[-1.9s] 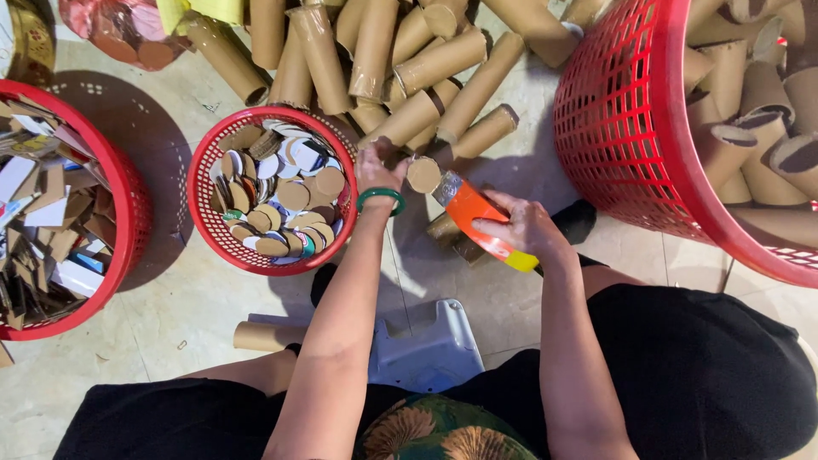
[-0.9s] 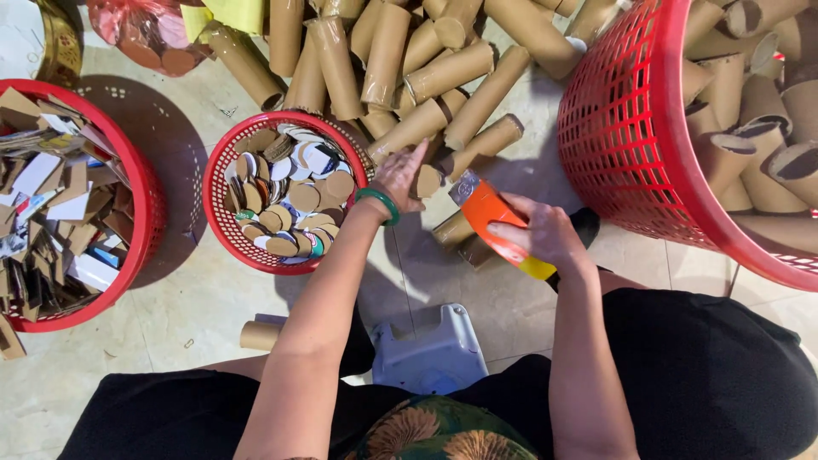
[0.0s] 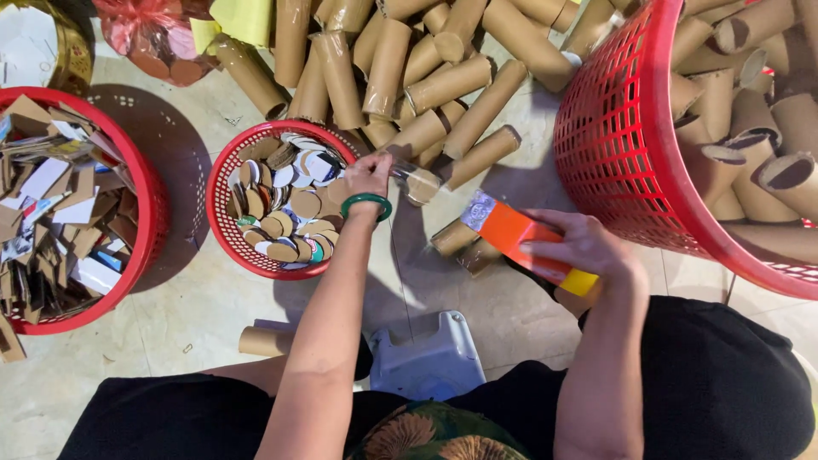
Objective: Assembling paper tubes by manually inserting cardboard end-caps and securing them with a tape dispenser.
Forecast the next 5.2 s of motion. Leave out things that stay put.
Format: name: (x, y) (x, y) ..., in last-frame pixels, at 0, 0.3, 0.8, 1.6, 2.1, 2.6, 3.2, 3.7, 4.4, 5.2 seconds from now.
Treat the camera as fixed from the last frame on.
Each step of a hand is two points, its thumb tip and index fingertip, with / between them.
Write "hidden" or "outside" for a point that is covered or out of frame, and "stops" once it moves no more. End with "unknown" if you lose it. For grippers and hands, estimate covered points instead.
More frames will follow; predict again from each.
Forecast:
orange and yellow tape dispenser: (518, 235) (472, 223) (465, 228) (477, 220) (479, 222) (487, 210) (496, 179) (499, 166) (515, 154) (513, 173)
brown cardboard tube with end-cap: (422, 188) (422, 188) (423, 184) (427, 182) (425, 175) (416, 174) (458, 77) (429, 12) (429, 12) hidden
brown cardboard tube: (528, 45) (528, 45) (528, 45) (528, 45) (528, 45) (528, 45) (528, 45) (528, 45) (500, 21) (435, 195)
left hand: (388, 155)/(388, 160) (398, 166)/(396, 165) (442, 184)/(432, 163) (440, 180)/(431, 170) (426, 193)/(423, 174) (415, 174)/(408, 169) (444, 118)/(438, 103) (501, 52)/(492, 18) (488, 34)/(482, 26) (440, 212)/(438, 203)
right hand: (528, 250)/(526, 213) (468, 232)/(480, 199) (463, 235)/(471, 205) (459, 239)/(477, 198) (470, 231)/(488, 196) (482, 217)/(495, 185) (499, 187)/(511, 164) (498, 179)/(514, 157) (514, 166)/(529, 147) (513, 180)/(525, 154)

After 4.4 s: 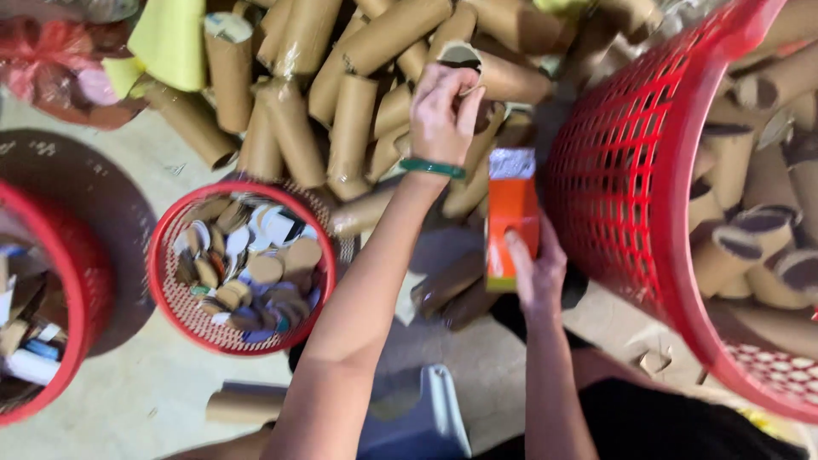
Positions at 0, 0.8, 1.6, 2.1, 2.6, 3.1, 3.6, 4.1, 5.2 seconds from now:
orange and yellow tape dispenser: (511, 217) (509, 249) (488, 246) (493, 250) (506, 260) (500, 265) (492, 318) (529, 343) (490, 309)
brown cardboard tube: (493, 74) (422, 266) (417, 261) (415, 260) (416, 258) (420, 258) (415, 258) (415, 258) (412, 270)
round cardboard end-cap: hidden hidden (305, 230) (415, 252) (414, 251) (420, 252) (416, 252) stops
left hand: (479, 90)/(472, 82) (428, 287)/(425, 278) (322, 226)/(318, 208) (420, 276)/(354, 226) (420, 276)/(383, 228) (422, 278)/(390, 230) (405, 234)/(396, 208) (367, 200)/(372, 202) (433, 263)/(406, 235)
right hand: (510, 234)/(527, 207) (509, 260)/(522, 227) (487, 262)/(499, 224) (492, 264)/(503, 226) (505, 274)/(519, 234) (504, 283)/(519, 240) (519, 358)/(518, 291) (560, 373)/(550, 315) (447, 347)/(473, 285)

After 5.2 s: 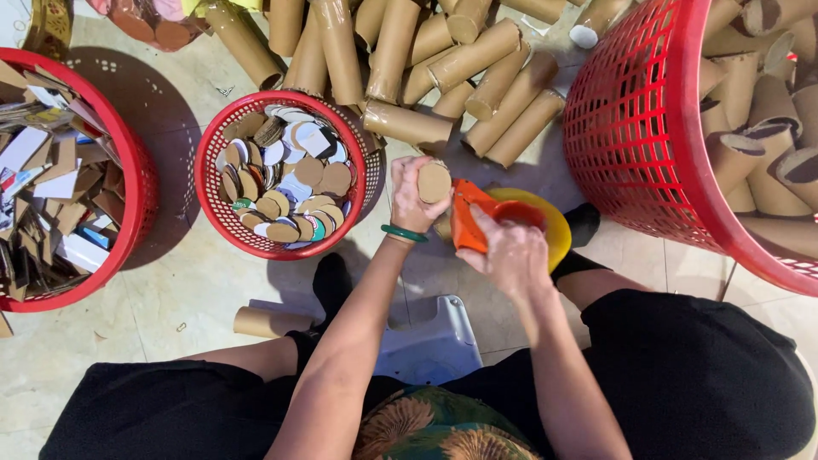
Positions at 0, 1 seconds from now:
left hand: (449, 190)/(427, 157) (424, 151)/(439, 164)
right hand: (460, 257)/(486, 206) (505, 257)/(504, 200)

